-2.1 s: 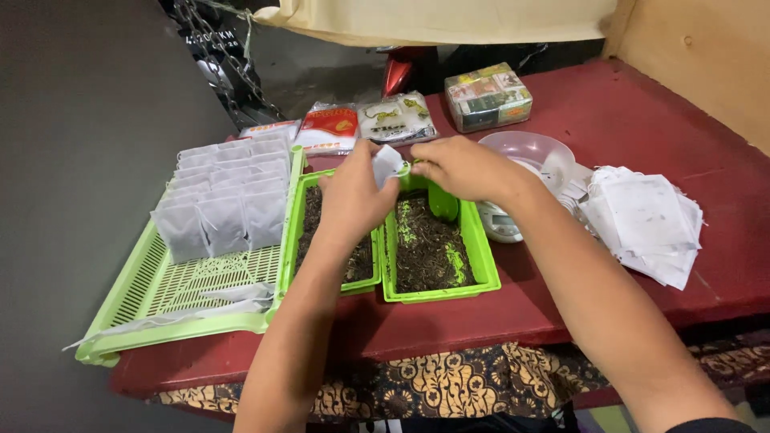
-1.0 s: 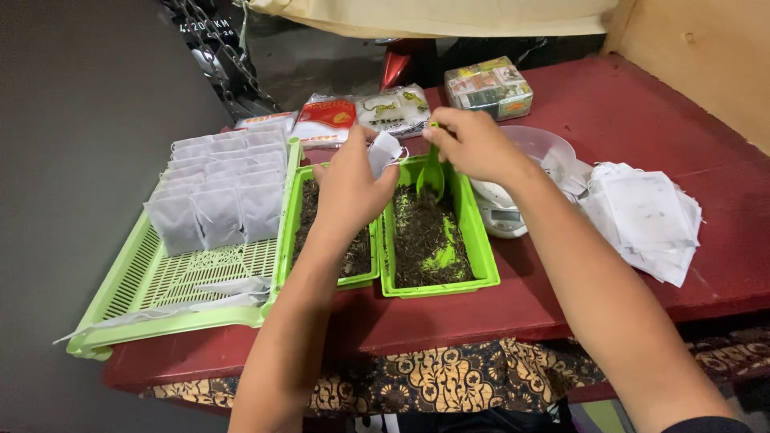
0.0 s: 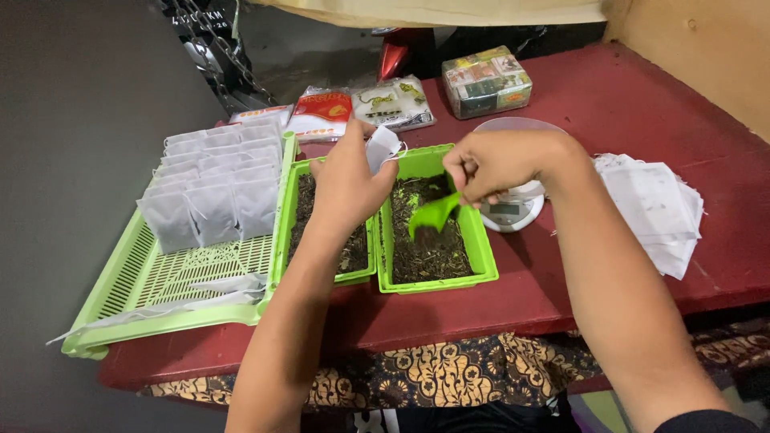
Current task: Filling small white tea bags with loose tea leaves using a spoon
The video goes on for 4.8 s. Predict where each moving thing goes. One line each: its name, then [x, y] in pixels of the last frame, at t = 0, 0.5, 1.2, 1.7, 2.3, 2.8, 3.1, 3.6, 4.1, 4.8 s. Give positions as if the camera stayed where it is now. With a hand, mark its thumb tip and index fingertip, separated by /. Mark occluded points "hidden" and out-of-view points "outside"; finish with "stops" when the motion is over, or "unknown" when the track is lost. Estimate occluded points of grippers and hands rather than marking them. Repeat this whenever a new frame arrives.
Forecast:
small white drawstring tea bag: [381, 148] [381, 147] [377, 142] [373, 139] [372, 139] [373, 141] [373, 141] [375, 142] [377, 146] [396, 173]
green plastic spoon: [438, 210] [425, 171] [433, 212] [447, 230] [443, 244] [424, 245] [421, 233] [423, 207] [435, 174] [456, 123]
left hand: [389, 169]/[373, 140] [390, 166]/[375, 138] [385, 161]/[367, 131] [380, 159]/[362, 126] [381, 157]/[361, 127] [382, 158]/[362, 129] [382, 158]/[363, 129] [383, 157]/[365, 128] [386, 160]/[367, 136] [397, 188]/[389, 165]
right hand: [469, 204]/[466, 198] [426, 149]/[428, 143] [403, 206]/[408, 202] [380, 220]/[402, 222] [391, 222]/[413, 224] [405, 204]/[412, 203] [405, 199]/[411, 209] [419, 167]/[421, 177] [437, 126]/[437, 138] [471, 62]/[483, 94]

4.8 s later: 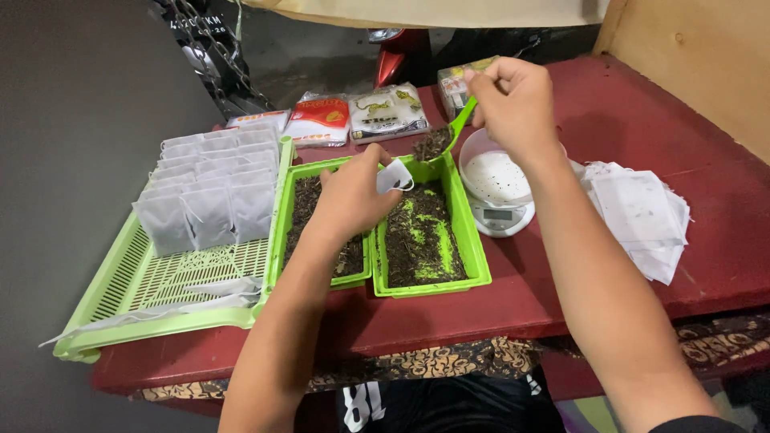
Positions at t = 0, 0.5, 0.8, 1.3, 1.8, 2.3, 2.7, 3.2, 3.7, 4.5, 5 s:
small white drawstring tea bag: [392, 178] [392, 176] [389, 169] [384, 164] [379, 157] [379, 154] [379, 154] [379, 154] [381, 157] [382, 149] [371, 135]
green plastic spoon: [451, 130] [421, 123] [432, 111] [436, 188] [412, 241] [413, 188] [405, 185] [415, 238] [436, 134] [433, 184] [416, 164]
left hand: [393, 193]/[385, 170] [397, 187]/[382, 153] [396, 181]/[379, 148] [393, 180]/[375, 143] [389, 172]/[370, 136] [388, 170]/[368, 136] [388, 170]/[368, 136] [388, 171]/[368, 136] [387, 171]/[373, 144] [394, 157]/[378, 125] [385, 134]/[367, 104]
right hand: [466, 71]/[478, 102] [434, 88]/[440, 102] [457, 71]/[461, 85] [416, 157]/[414, 160] [391, 195]/[404, 203] [412, 138]/[412, 148] [415, 172]/[413, 177] [410, 201]/[411, 211] [453, 89]/[456, 109] [431, 126]/[439, 144] [437, 147]/[431, 138]

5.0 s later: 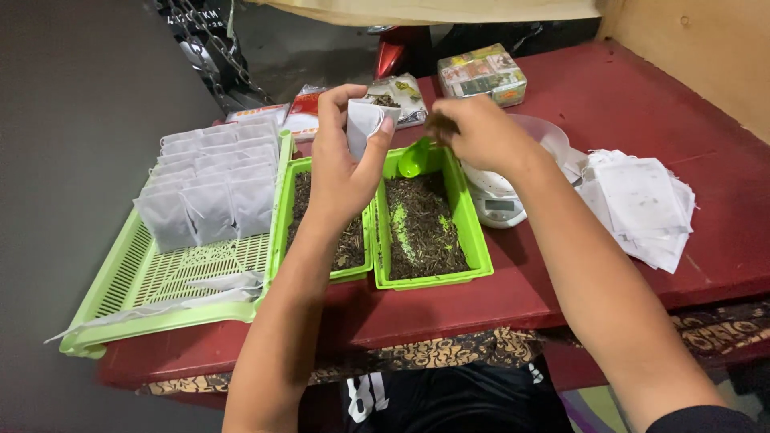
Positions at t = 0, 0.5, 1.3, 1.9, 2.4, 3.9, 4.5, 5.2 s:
small white drawstring tea bag: [369, 126] [368, 126] [369, 137] [368, 137] [388, 153] [403, 199] [401, 185] [402, 180]
green plastic spoon: [416, 155] [412, 194] [436, 181] [411, 233] [424, 180] [427, 151] stops
left hand: [383, 124]/[365, 94] [383, 126]/[362, 96] [380, 119]/[365, 96] [379, 121]/[365, 100] [404, 145]/[392, 126] [404, 223]/[396, 172] [405, 210]/[403, 151] [407, 205]/[405, 147]
right hand: [437, 138]/[432, 128] [429, 183]/[415, 177] [422, 153]/[420, 156] [383, 189]/[405, 198] [421, 123]/[427, 141] [428, 95]/[437, 118] [436, 84]/[446, 108] [432, 97]/[447, 119]

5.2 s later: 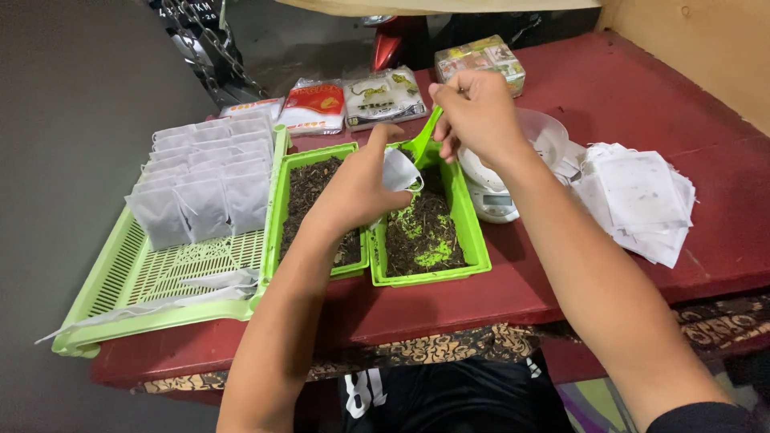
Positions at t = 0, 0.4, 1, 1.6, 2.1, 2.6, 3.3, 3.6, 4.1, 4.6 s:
small white drawstring tea bag: [398, 173] [383, 163] [376, 155] [374, 152] [371, 148] [370, 146] [391, 113] [385, 94] [377, 108] [385, 120]
green plastic spoon: [422, 138] [400, 124] [396, 111] [430, 125] [425, 181] [434, 185] [442, 213] [435, 226] [415, 230] [403, 221]
left hand: [403, 198]/[401, 139] [401, 173]/[375, 123] [397, 159]/[367, 116] [389, 154]/[363, 115] [388, 150]/[360, 109] [385, 145]/[359, 108] [402, 112]/[383, 73] [397, 93]/[373, 58] [390, 106]/[362, 72] [396, 115]/[373, 82]
right hand: [429, 88]/[444, 111] [408, 97]/[413, 101] [417, 87]/[424, 84] [433, 94]/[437, 96] [418, 169]/[420, 169] [417, 151]/[405, 153] [406, 174]/[423, 167] [399, 184]/[421, 185] [390, 186]/[410, 201] [387, 182]/[388, 186]

